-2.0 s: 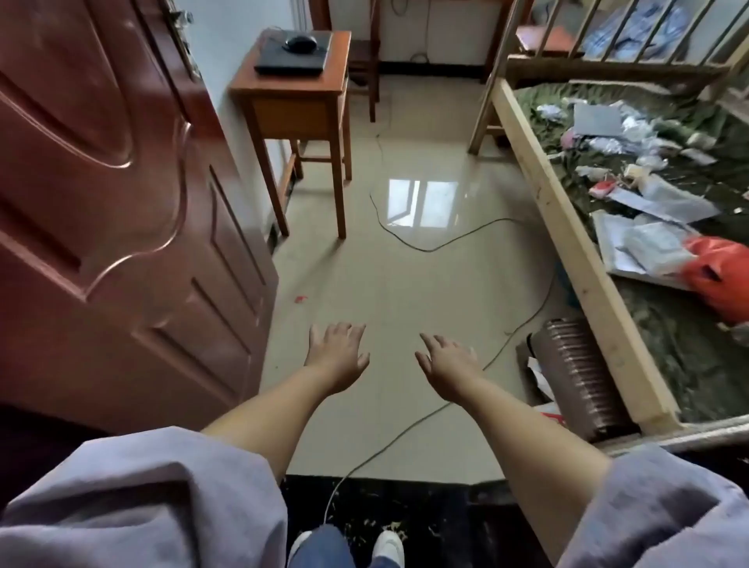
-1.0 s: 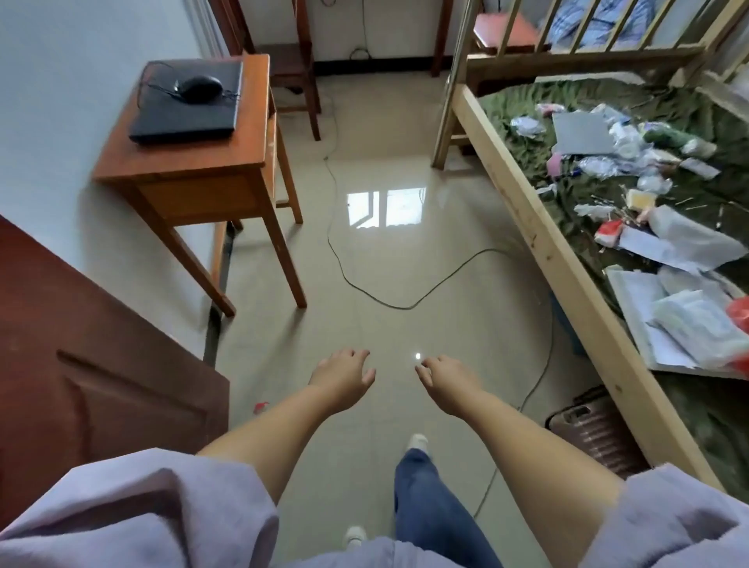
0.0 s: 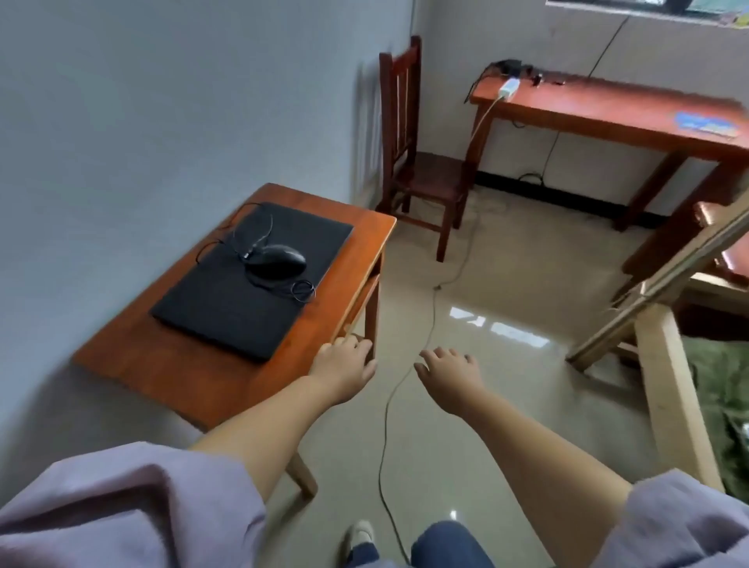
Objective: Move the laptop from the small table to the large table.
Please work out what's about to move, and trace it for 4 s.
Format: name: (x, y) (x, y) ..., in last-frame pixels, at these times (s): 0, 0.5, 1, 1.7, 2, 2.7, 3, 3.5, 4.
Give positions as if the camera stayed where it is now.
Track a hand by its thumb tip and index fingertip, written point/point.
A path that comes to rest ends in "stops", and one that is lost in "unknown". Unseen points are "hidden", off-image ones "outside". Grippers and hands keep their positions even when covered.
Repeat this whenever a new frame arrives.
black laptop: (254, 279) (254, 279) (274, 274) (282, 263) (337, 227) (540, 249) (554, 235) (596, 168) (638, 128)
black wired mouse: (275, 261) (275, 261) (275, 261) (289, 248) (347, 220) (550, 250) (564, 235) (603, 168) (645, 128)
left hand: (374, 357)/(366, 349) (268, 277)/(253, 277) (209, 321)/(182, 335) (196, 287)/(190, 325) (258, 220)/(246, 251) (481, 209)/(460, 226) (505, 195)/(485, 209) (558, 133)/(537, 146) (597, 103)/(578, 117)
right hand: (417, 361)/(422, 355) (345, 232)/(347, 236) (304, 219)/(310, 219) (317, 195)/(330, 218) (398, 182)/(401, 206) (638, 241)/(628, 271) (644, 235)/(634, 262) (677, 170)/(665, 195) (711, 118)/(703, 140)

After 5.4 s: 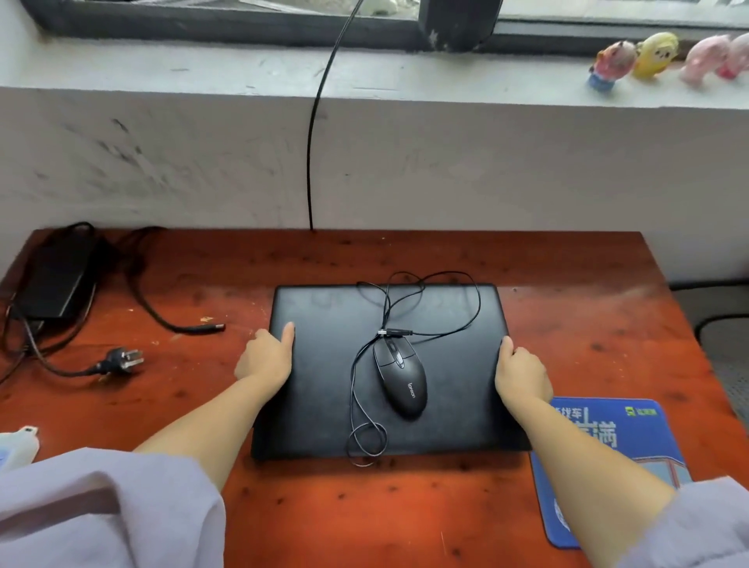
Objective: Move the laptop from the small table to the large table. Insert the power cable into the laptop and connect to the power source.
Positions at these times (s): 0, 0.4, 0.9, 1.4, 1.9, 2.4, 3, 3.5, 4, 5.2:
black laptop: (390, 370) (392, 373) (400, 375) (400, 375) (394, 370) (387, 362) (385, 368) (272, 438) stops
black power adapter with cable: (61, 276) (61, 276) (61, 276) (60, 279) (53, 273) (45, 272) (51, 273) (24, 282) (27, 289) outside
left hand: (287, 323)/(262, 342) (287, 334)/(263, 346) (212, 344)/(211, 322) (227, 315)/(230, 313) (249, 293)/(258, 288) (257, 287)/(268, 287) (261, 306)/(257, 302) (187, 342)/(188, 331) (22, 472)/outside (14, 487)/outside
right hand: (510, 337)/(514, 361) (515, 338)/(517, 346) (312, 279)/(319, 284) (271, 282)/(296, 296) (292, 259)/(306, 285) (290, 257)/(304, 284) (289, 276)/(302, 291) (196, 307)/(211, 314) (118, 360)/(118, 352) outside

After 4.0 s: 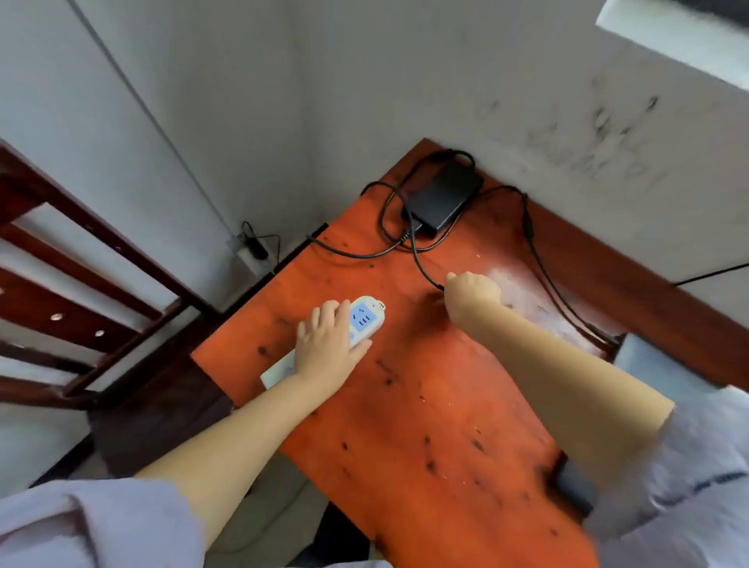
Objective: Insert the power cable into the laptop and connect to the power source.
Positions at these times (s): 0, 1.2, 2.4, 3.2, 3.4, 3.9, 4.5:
black power adapter with cable: (444, 197) (427, 210) (433, 214) (431, 214) (427, 216) stops
left hand: (369, 336)/(345, 299) (356, 341)/(331, 313) (357, 340)/(331, 310) (358, 338)/(332, 313) (358, 338)/(331, 308) stops
right hand: (464, 296)/(456, 285) (358, 305)/(357, 304) (354, 305)/(356, 299) (353, 297)/(355, 294) (363, 280)/(360, 277) (365, 297)/(357, 295) (354, 304)/(358, 300)

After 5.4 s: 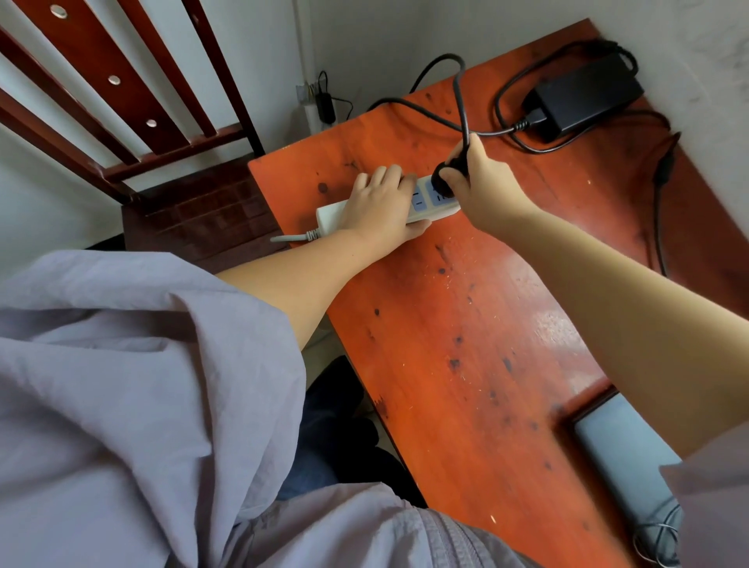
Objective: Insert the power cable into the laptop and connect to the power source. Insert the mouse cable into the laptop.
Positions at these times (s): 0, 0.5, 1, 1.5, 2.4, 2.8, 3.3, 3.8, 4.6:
left hand: (426, 215)/(410, 174) (427, 218)/(410, 173) (427, 216)/(409, 173) (427, 217)/(408, 176) (426, 216)/(410, 174) (427, 221)/(411, 169) (543, 319)/(548, 283) (699, 486)/(697, 450) outside
right hand: (446, 167)/(451, 165) (447, 175)/(453, 170) (444, 177)/(453, 170) (445, 182)/(452, 176) (437, 177)/(448, 174) (446, 184)/(451, 168) (632, 373)/(621, 360) outside outside

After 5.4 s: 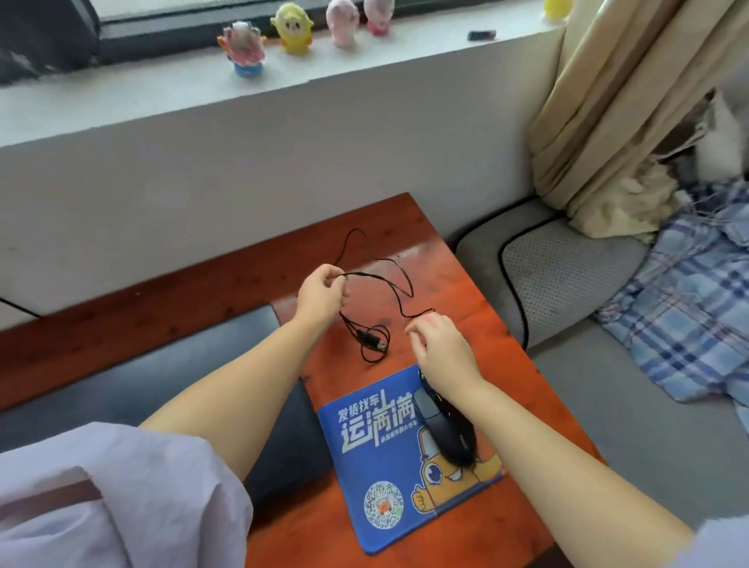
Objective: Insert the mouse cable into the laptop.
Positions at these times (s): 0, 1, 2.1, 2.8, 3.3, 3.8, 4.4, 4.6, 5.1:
black laptop: (152, 416) (152, 416) (152, 416) (164, 446) (168, 452) (167, 445) (179, 438) (159, 442) (159, 442)
left hand: (338, 280)/(345, 277) (308, 275)/(319, 272) (277, 307)/(267, 321) (231, 273)/(216, 290) (234, 275)/(222, 292) (238, 276)/(227, 293) (265, 300)/(259, 308) (268, 300)/(257, 302) (229, 348)/(225, 334)
right hand: (415, 333)/(409, 333) (387, 298)/(381, 287) (336, 272)/(321, 274) (270, 293)/(270, 312) (258, 295)/(281, 311) (253, 301)/(284, 314) (293, 317)/(290, 316) (294, 317)/(291, 316) (325, 341)/(322, 327)

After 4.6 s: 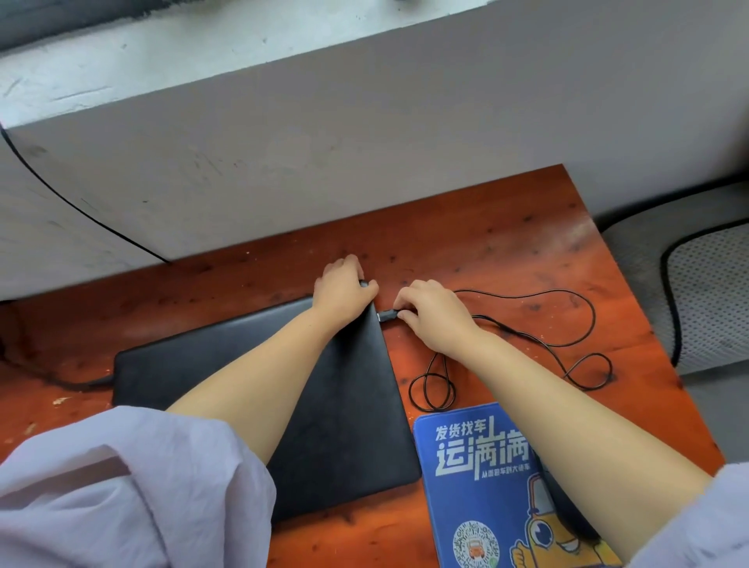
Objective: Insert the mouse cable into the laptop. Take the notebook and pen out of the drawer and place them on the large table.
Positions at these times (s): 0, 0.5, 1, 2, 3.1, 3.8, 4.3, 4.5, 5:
left hand: (373, 282)/(361, 282) (332, 338)/(328, 319) outside outside outside outside outside outside outside
right hand: (399, 308)/(395, 304) (438, 354)/(435, 334) outside outside outside outside outside outside outside

